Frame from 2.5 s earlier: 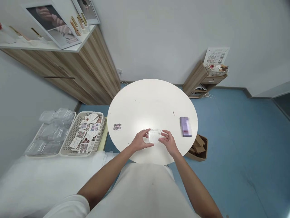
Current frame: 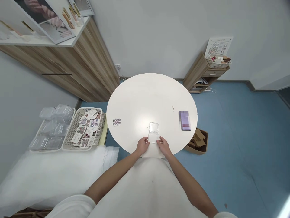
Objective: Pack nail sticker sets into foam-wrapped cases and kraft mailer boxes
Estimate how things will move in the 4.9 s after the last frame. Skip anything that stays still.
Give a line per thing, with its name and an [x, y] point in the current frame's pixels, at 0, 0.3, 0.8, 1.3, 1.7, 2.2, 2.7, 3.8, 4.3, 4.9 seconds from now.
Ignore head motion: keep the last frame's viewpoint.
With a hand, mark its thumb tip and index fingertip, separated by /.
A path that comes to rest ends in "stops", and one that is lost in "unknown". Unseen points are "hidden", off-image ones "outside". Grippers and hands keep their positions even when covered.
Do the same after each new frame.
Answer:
purple nail sticker set card: [116, 122] [116, 122] [116, 122] [116, 122] [116, 122] [117, 123] [118, 124] [153, 134] stops
left hand: [148, 143]/[148, 139] [149, 141]/[149, 136] [150, 140]/[148, 135] [127, 138]/[127, 135] [115, 128]/[112, 121] [116, 128]/[115, 120] [116, 129]/[115, 120] [150, 139]/[151, 130] [149, 139]/[151, 130] [151, 140]/[149, 133]
right hand: [158, 141]/[157, 137] [158, 140]/[158, 136] [159, 139]/[158, 134] [143, 134]/[143, 128] [122, 129]/[122, 121] [120, 127]/[121, 119] [121, 128]/[122, 119] [156, 139]/[156, 130] [156, 139]/[156, 130] [157, 137]/[157, 128]

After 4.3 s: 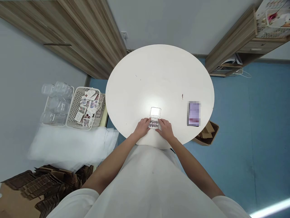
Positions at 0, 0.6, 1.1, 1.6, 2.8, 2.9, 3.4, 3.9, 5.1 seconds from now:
clear plastic hinged case: [155, 118] [154, 119] [146, 123] [137, 129] [142, 132] [144, 131] [154, 132] [145, 126] [111, 102]
purple nail sticker set card: [154, 124] [153, 124] [146, 128] [136, 135] [142, 132] [144, 132] [154, 132] [145, 126] [111, 102]
left hand: [149, 128]/[152, 119] [151, 129]/[149, 122] [141, 127]/[141, 125] [129, 133]/[132, 131] [135, 131]/[138, 128] [136, 131]/[140, 129] [149, 138]/[151, 133] [140, 131]/[139, 123] [110, 108]/[109, 102]
right hand: [156, 129]/[157, 120] [158, 128]/[159, 118] [151, 130]/[152, 122] [143, 129]/[144, 124] [149, 135]/[150, 128] [150, 136]/[152, 128] [158, 137]/[160, 129] [149, 130]/[152, 124] unknown

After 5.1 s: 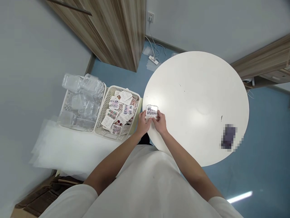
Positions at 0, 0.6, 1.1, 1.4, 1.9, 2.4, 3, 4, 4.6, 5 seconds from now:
white foam wrap sheet: hidden hidden hidden hidden hidden hidden [107, 155] [109, 154] [115, 154] [122, 151]
left hand: [151, 118]/[147, 110] [151, 119]/[146, 110] [153, 134]/[146, 127] [155, 151]/[152, 144] [135, 172]/[132, 164] [124, 173]/[121, 167] [108, 153]/[107, 148] [104, 155]/[108, 153] [111, 164]/[107, 158] [121, 162]/[114, 157]

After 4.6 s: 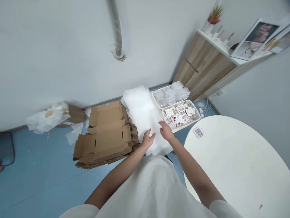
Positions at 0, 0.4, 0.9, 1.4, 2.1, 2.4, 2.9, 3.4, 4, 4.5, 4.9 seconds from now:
clear plastic hinged case: [199, 133] [199, 133] [199, 133] [199, 133] [199, 133] [199, 133] [199, 133] [203, 144] [213, 190] [210, 192] [210, 190]
purple nail sticker set card: [199, 133] [199, 133] [199, 133] [199, 133] [199, 133] [199, 133] [199, 133] [203, 144] [213, 190] [210, 192] [210, 190]
white foam wrap sheet: [155, 132] [162, 135] [192, 164] [203, 178] [200, 177] [200, 177] [200, 177] [200, 177] [200, 177] [200, 177] [204, 179]
left hand: [154, 133]/[151, 129] [158, 139]/[154, 133] [185, 160]/[183, 151] [201, 172]/[202, 164] [205, 181]/[209, 176] [207, 182]/[210, 175] [195, 137]/[195, 128] [198, 144]/[199, 139] [207, 188]/[210, 185] [202, 191]/[210, 188] [200, 193]/[210, 192]
right hand: [162, 129]/[158, 122] [174, 141]/[172, 135] [214, 185]/[214, 178] [214, 200]/[229, 200] [211, 195]/[221, 190] [213, 194]/[226, 191] [197, 146]/[204, 143] [201, 151]/[204, 148] [217, 207]/[217, 197] [211, 209]/[213, 200] [214, 211]/[214, 207]

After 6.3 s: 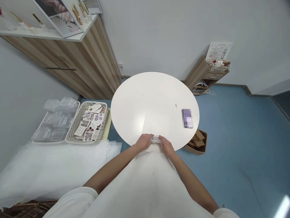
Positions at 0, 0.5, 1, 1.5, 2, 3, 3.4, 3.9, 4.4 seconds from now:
clear plastic hinged case: [155, 139] [156, 131] hidden hidden hidden hidden hidden hidden hidden
white foam wrap sheet: [156, 129] [155, 127] [155, 128] [157, 127] [155, 126] [149, 127] [147, 128] [148, 128] [149, 127]
left hand: [152, 141]/[154, 138] [153, 129]/[152, 133] [152, 133]/[154, 128] [154, 139]/[158, 132] [156, 146]/[161, 133] [145, 139]/[139, 134] [143, 141]/[141, 140] [145, 136]/[142, 139] [152, 143]/[152, 140]
right hand: [161, 143]/[157, 137] [162, 130]/[159, 129] [160, 128]/[159, 128] [168, 131]/[171, 125] [164, 131]/[164, 131] [155, 138]/[153, 133] [153, 140]/[152, 135] [152, 140]/[151, 135] [153, 135]/[152, 135]

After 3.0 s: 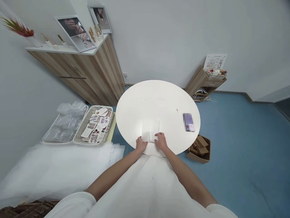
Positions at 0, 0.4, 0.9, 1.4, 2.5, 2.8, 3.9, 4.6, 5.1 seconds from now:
white foam wrap sheet: [151, 131] [150, 133] [151, 133] [152, 131] [152, 140] [153, 133] [152, 133] [130, 122] [125, 120]
left hand: [148, 142]/[141, 137] [145, 144]/[144, 142] [148, 139]/[145, 141] [154, 145]/[154, 143] [149, 151]/[153, 140] [151, 136]/[150, 135] [151, 139]/[148, 132] [126, 132]/[125, 125] [121, 129]/[120, 121]
right hand: [157, 141]/[155, 136] [155, 143]/[154, 138] [154, 143]/[153, 138] [155, 138]/[154, 138] [157, 151]/[152, 140] [157, 135]/[155, 136] [155, 141]/[155, 134] [132, 130]/[133, 123] [126, 128]/[128, 120]

